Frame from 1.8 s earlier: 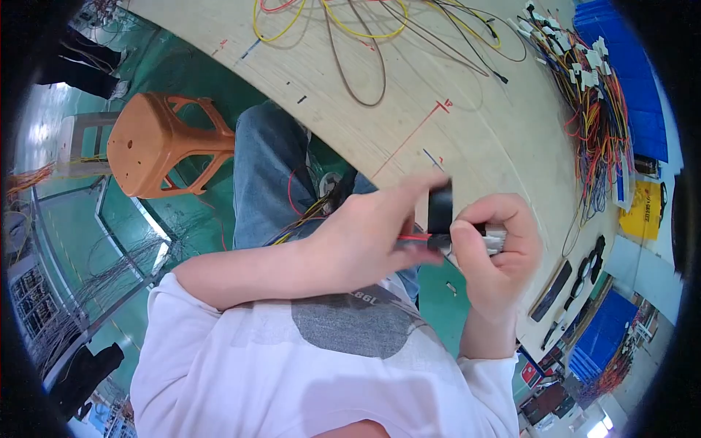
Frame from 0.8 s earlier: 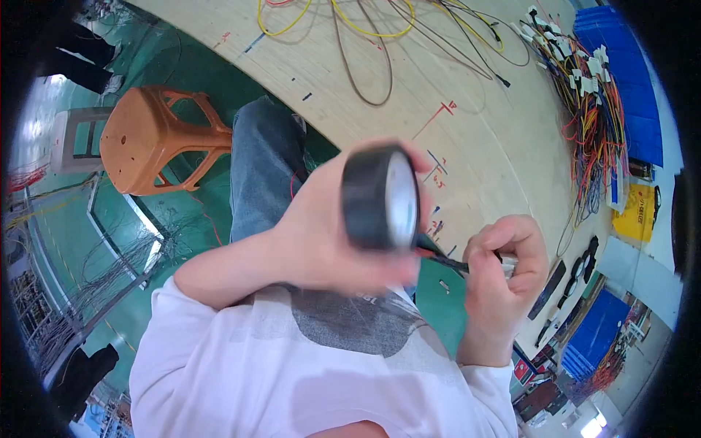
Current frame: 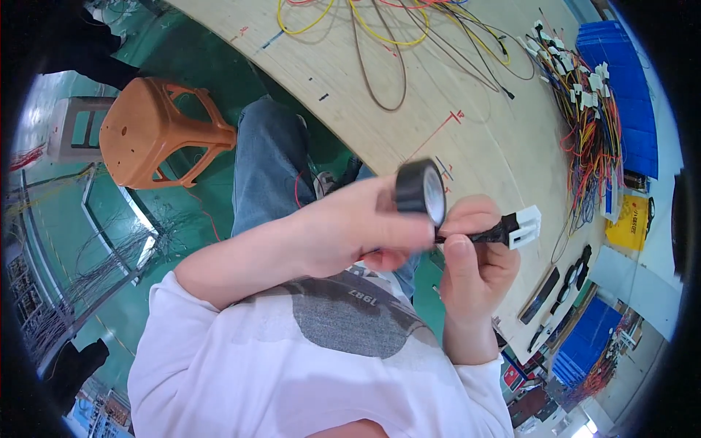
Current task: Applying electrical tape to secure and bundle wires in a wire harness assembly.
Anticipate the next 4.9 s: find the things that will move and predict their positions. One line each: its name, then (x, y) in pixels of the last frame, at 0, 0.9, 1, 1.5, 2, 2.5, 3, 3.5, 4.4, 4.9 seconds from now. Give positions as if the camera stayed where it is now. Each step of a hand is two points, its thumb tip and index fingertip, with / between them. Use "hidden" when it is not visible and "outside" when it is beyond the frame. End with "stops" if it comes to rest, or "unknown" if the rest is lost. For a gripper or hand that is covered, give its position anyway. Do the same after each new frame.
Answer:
black electrical tape roll: (421, 192) (396, 252) (414, 267) (399, 180) (402, 269) (417, 201) (358, 170) (420, 221) (405, 191) (399, 197)
multicolored wire harness with white connectors: (440, 238) (450, 237) (414, 230) (439, 202) (415, 226) (478, 215) (419, 216) (423, 207) (370, 196) (355, 214)
left hand: (434, 236)/(435, 223) (419, 299)/(434, 216) (412, 264)/(429, 212) (420, 226)/(421, 181) (401, 249)/(407, 204) (421, 233)/(437, 186) (383, 205)/(382, 149) (416, 218)/(408, 206) (407, 225)/(387, 170) (330, 178)/(330, 172)
right hand: (445, 242)/(447, 233) (512, 229)/(506, 232) (502, 220)/(504, 221) (423, 209)/(427, 195) (468, 211)/(463, 222) (456, 211)/(454, 211) (475, 211)/(465, 217) (459, 207)/(461, 214) (448, 183)/(452, 180) (479, 207)/(473, 204)

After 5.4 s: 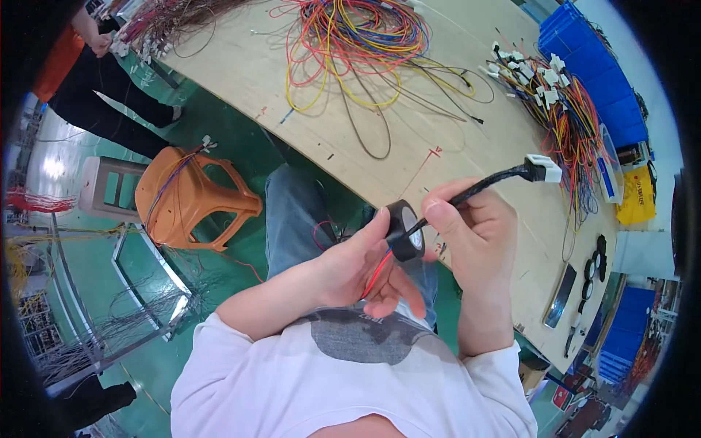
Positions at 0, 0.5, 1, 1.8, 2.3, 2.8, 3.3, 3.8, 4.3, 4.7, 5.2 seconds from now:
black electrical tape roll: (403, 231) (384, 206) (342, 182) (345, 191) (386, 205) (374, 231) (488, 169) (501, 188) stops
multicolored wire harness with white connectors: (379, 272) (408, 229) (385, 220) (396, 218) (353, 246) (334, 261) (280, 274) (305, 268) (262, 232) (225, 213) (247, 175)
left hand: (384, 210)/(432, 261) (395, 307)/(391, 239) (341, 201)/(372, 185) (339, 198)/(370, 178) (363, 211)/(361, 206) (324, 225)/(324, 222) (223, 194)/(227, 187) (362, 256)/(344, 265) (258, 258)/(271, 265) (248, 254)/(263, 251) (226, 208)/(273, 197)
right hand: (436, 205)/(436, 200) (455, 209)/(457, 208) (460, 207)/(458, 206) (470, 198)/(466, 195) (405, 215)/(416, 179) (364, 246)/(358, 241) (487, 176)/(491, 155) (473, 271)/(482, 243) (324, 251)/(311, 236) (233, 244)/(216, 220) (280, 117)/(259, 109)

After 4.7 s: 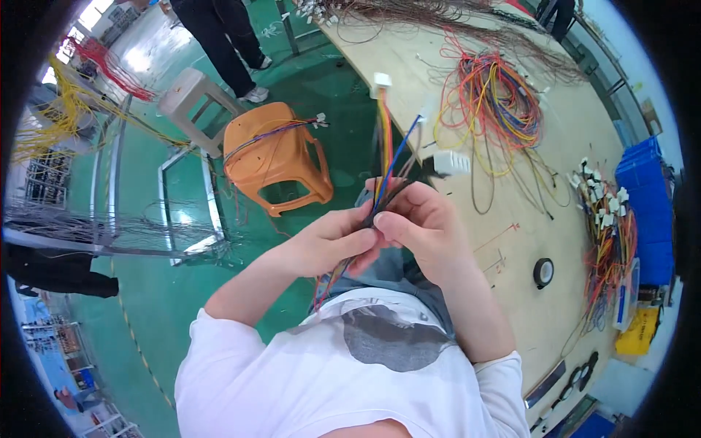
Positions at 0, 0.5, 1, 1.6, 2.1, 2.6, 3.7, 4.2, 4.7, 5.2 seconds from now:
multicolored wire harness with white connectors: (380, 197) (439, 185) (433, 179) (415, 192) (408, 166) (313, 177) outside hidden hidden hidden
left hand: (379, 236)/(385, 240) (412, 197)/(437, 208) (409, 188)/(438, 203) (394, 177)/(425, 172) (390, 179)/(413, 209) (268, 39)/(276, 87) unknown
right hand: (384, 224)/(375, 198) (486, 167)/(469, 150) (514, 144)/(492, 124) (462, 128)/(448, 118) (451, 105)/(444, 114) (289, 110)/(294, 105) (369, 65)/(297, 95) (255, 9)/(254, 41) (152, 53)/(138, 72) (143, 94)/(164, 189)

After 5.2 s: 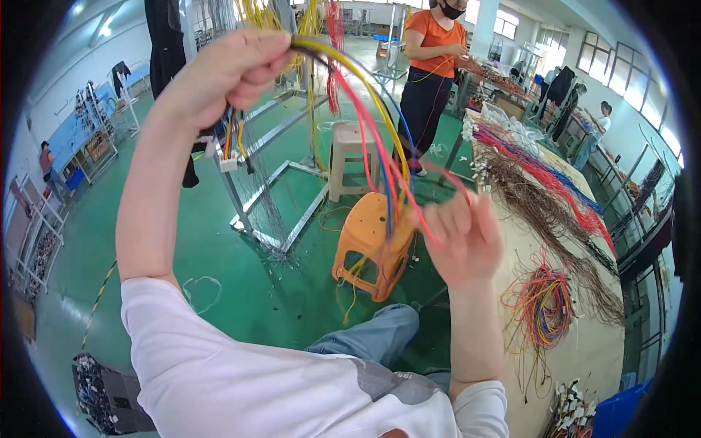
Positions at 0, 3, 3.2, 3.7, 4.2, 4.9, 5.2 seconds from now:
multicolored wire harness with white connectors: (372, 126) (488, 94) (389, 153) (382, 237) (405, 245) (385, 228) (403, 233)
left hand: (289, 33)/(266, 66) (162, 48)/(175, 46) (165, 77)/(171, 83) (304, 125)/(305, 141) (391, 182)/(383, 199) (286, 138)/(286, 145) (403, 252)/(395, 257)
right hand: (476, 197)/(457, 220) (487, 108)/(508, 125) (523, 249)/(539, 259) (465, 285)/(471, 293) (465, 276)/(472, 284) (448, 299)/(449, 314) (403, 284)/(405, 298)

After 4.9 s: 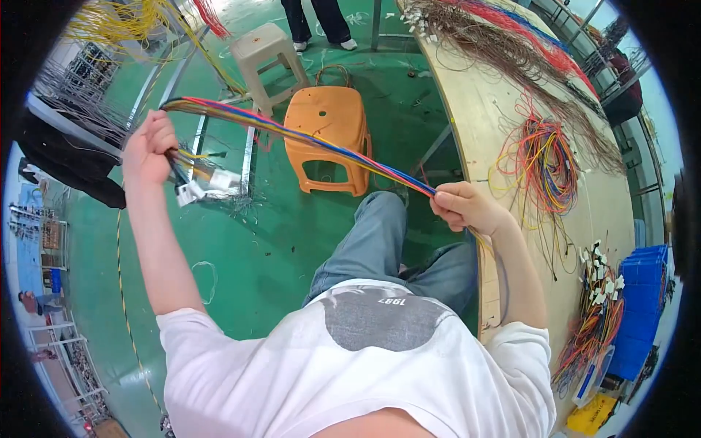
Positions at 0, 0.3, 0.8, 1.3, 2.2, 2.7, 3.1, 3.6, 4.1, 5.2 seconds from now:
black electrical tape roll: (485, 273) (485, 273) (485, 273) (485, 273) (485, 273) (485, 273) (485, 273) (537, 321) (536, 333) (536, 333)
multicolored wire harness with white connectors: (318, 143) (346, 137) (309, 205) (271, 130) (250, 198) (303, 195) (323, 190) (333, 168) (362, 179) (359, 199)
left hand: (154, 108)/(158, 116) (355, 165)/(348, 173) (264, 201)/(262, 221) (263, 128)/(274, 136) (191, 177)/(198, 191) (287, 158)/(296, 174) (258, 167)/(259, 186) (299, 144)/(297, 166) (274, 153)/(273, 193) (355, 226)/(353, 219)
right hand: (437, 197)/(445, 216) (373, 203)/(383, 215) (470, 220)/(482, 234) (369, 194)/(379, 193) (484, 145)/(495, 166) (317, 171)/(330, 175) (497, 143)/(489, 128) (530, 327)/(547, 313) (405, 188)/(417, 132) (371, 178)/(380, 164)

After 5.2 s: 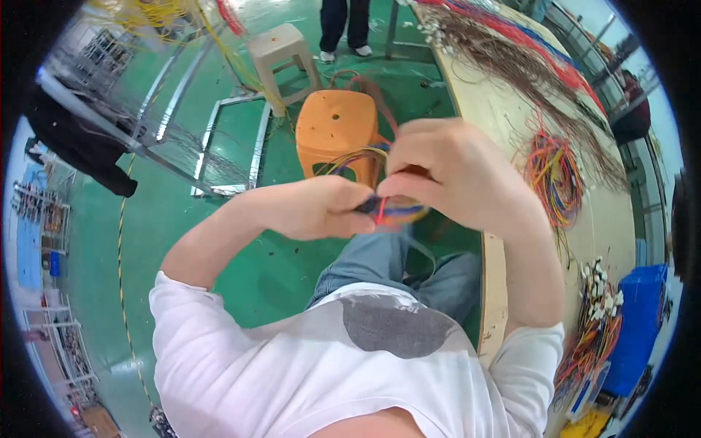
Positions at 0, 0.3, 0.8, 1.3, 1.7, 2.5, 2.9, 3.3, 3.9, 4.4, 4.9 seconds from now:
multicolored wire harness with white connectors: (378, 203) (405, 230) (401, 174) (396, 175) (411, 178) (423, 205) (433, 220) (477, 268) (484, 294) hidden (603, 350)
left hand: (371, 229)/(369, 223) (391, 255)/(392, 234) (391, 172)/(391, 171) (398, 191)/(390, 165) (404, 202)/(400, 177) (420, 218)/(406, 192) (415, 207)/(413, 205) (443, 249)/(455, 274) (455, 276)/(431, 277) unknown
right hand: (393, 182)/(403, 169) (409, 225)/(417, 236) (400, 201)/(398, 184) (405, 255)/(413, 240) (416, 195)/(421, 194) (463, 169)/(462, 172) (521, 138)/(506, 174) (557, 134)/(563, 193) (549, 289)/(533, 317) (512, 325)/(516, 319) (510, 335)/(512, 331)

